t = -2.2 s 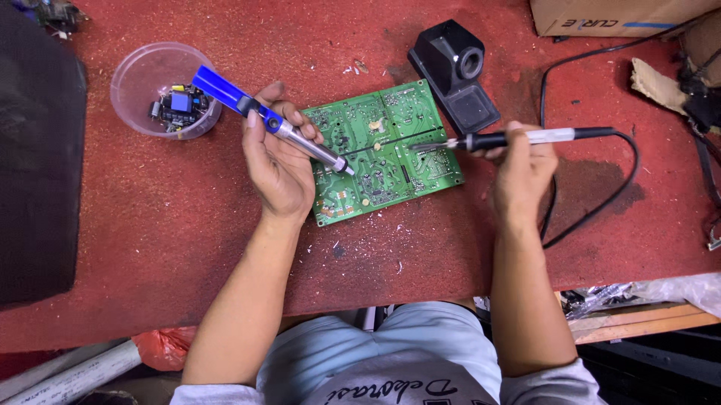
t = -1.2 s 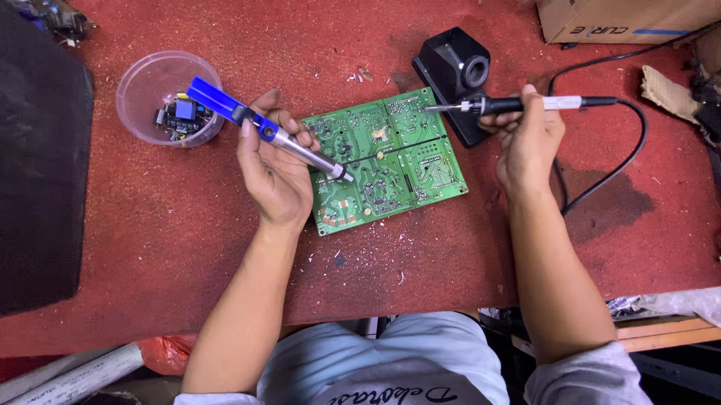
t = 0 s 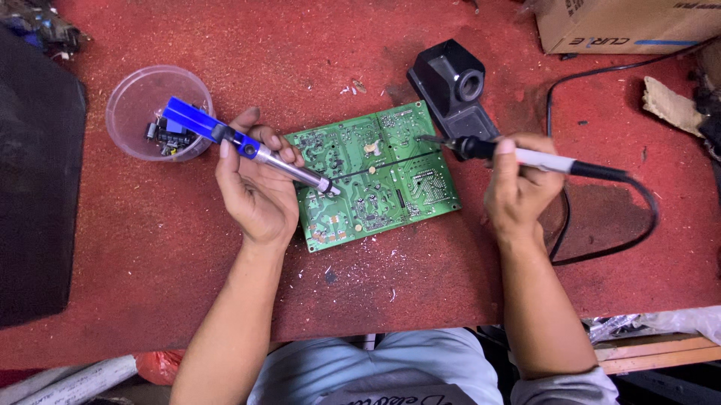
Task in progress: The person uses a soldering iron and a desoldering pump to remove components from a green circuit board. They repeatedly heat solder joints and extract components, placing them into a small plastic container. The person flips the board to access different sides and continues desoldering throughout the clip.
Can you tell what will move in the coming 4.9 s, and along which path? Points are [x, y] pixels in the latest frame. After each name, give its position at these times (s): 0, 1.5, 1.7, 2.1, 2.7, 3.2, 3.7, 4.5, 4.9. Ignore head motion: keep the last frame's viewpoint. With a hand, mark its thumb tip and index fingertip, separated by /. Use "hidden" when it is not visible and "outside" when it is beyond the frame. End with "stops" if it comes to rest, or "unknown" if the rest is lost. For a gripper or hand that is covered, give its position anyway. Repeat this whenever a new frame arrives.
green circuit board: [373, 174] [373, 174] [373, 174] [373, 174] [373, 176] [377, 171] [336, 92] [293, 114] [370, 186]
blue and silver desoldering pump: [251, 149] [247, 147] [245, 148] [242, 148] [369, 224] [355, 232] [234, 104] [163, 163] [345, 268]
black and white soldering iron: [513, 154] [518, 123] [513, 127] [519, 129] [513, 130] [546, 122] [557, 125] [548, 127] [535, 124]
left hand: [225, 146]/[253, 114] [222, 146]/[249, 113] [219, 146]/[247, 113] [216, 145]/[242, 113] [405, 246]/[395, 230] [393, 217]/[379, 233] [289, 79]/[259, 109] [229, 138]/[197, 149] [382, 257]/[369, 268]
right hand: [507, 143]/[505, 145] [525, 108]/[512, 120] [519, 111]/[508, 124] [528, 113]/[507, 125] [531, 119]/[504, 125] [563, 115]/[533, 117] [579, 114]/[545, 127] [575, 117]/[538, 120] [562, 118]/[531, 113]

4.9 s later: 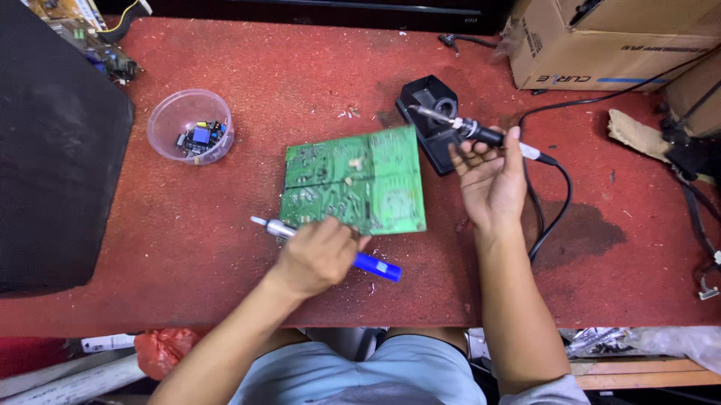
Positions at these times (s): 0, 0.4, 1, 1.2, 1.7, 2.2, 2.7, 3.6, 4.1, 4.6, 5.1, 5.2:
green circuit board: [353, 182] [354, 193] [339, 186] [337, 186] [331, 178] [269, 147] [261, 184] [285, 207] [313, 234] [333, 241] [336, 213] [331, 208]
blue and silver desoldering pump: [327, 249] [325, 241] [289, 246] [309, 260] [329, 260] [177, 227] [129, 246] [158, 274] [233, 347] [303, 347] [302, 322] [293, 315]
black and white soldering iron: [496, 138] [473, 140] [466, 138] [465, 138] [477, 138] [484, 138] [481, 139] [423, 166] [418, 197] [433, 196] [436, 180] [427, 172]
left hand: [358, 240]/[348, 252] [358, 254]/[351, 236] [318, 241]/[315, 243] [340, 258]/[334, 255] [365, 247]/[357, 248] [213, 180]/[209, 189] [163, 213]/[167, 214] [203, 241]/[203, 242] [283, 320]/[275, 307] [344, 334]/[340, 320] [346, 306]/[338, 296] [332, 296]/[328, 286]
right hand: [517, 133]/[492, 129] [494, 133]/[470, 131] [486, 131]/[463, 127] [484, 132]/[462, 129] [497, 131]/[474, 128] [505, 134]/[482, 126] [503, 135]/[481, 131] [418, 170]/[422, 146] [422, 204]/[422, 180] [417, 214]/[434, 181] [413, 201]/[438, 164] [406, 196]/[429, 158]

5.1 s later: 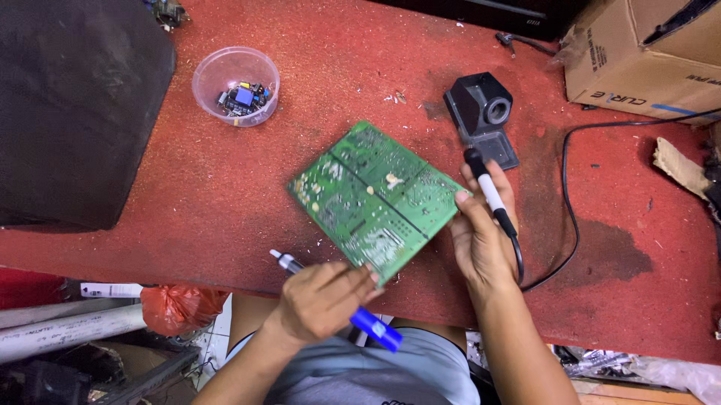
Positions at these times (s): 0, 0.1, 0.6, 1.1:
blue and silver desoldering pump: [336, 301] [328, 294] [352, 285] [287, 184]
black and white soldering iron: [486, 180] [480, 171] [519, 166] [522, 199]
left hand: [382, 292]/[376, 282] [370, 281]/[367, 270] [388, 273]/[381, 272] [318, 187]/[309, 164]
right hand: [459, 198]/[490, 164] [454, 191]/[483, 157] [532, 165]/[521, 152] [534, 198]/[520, 173]

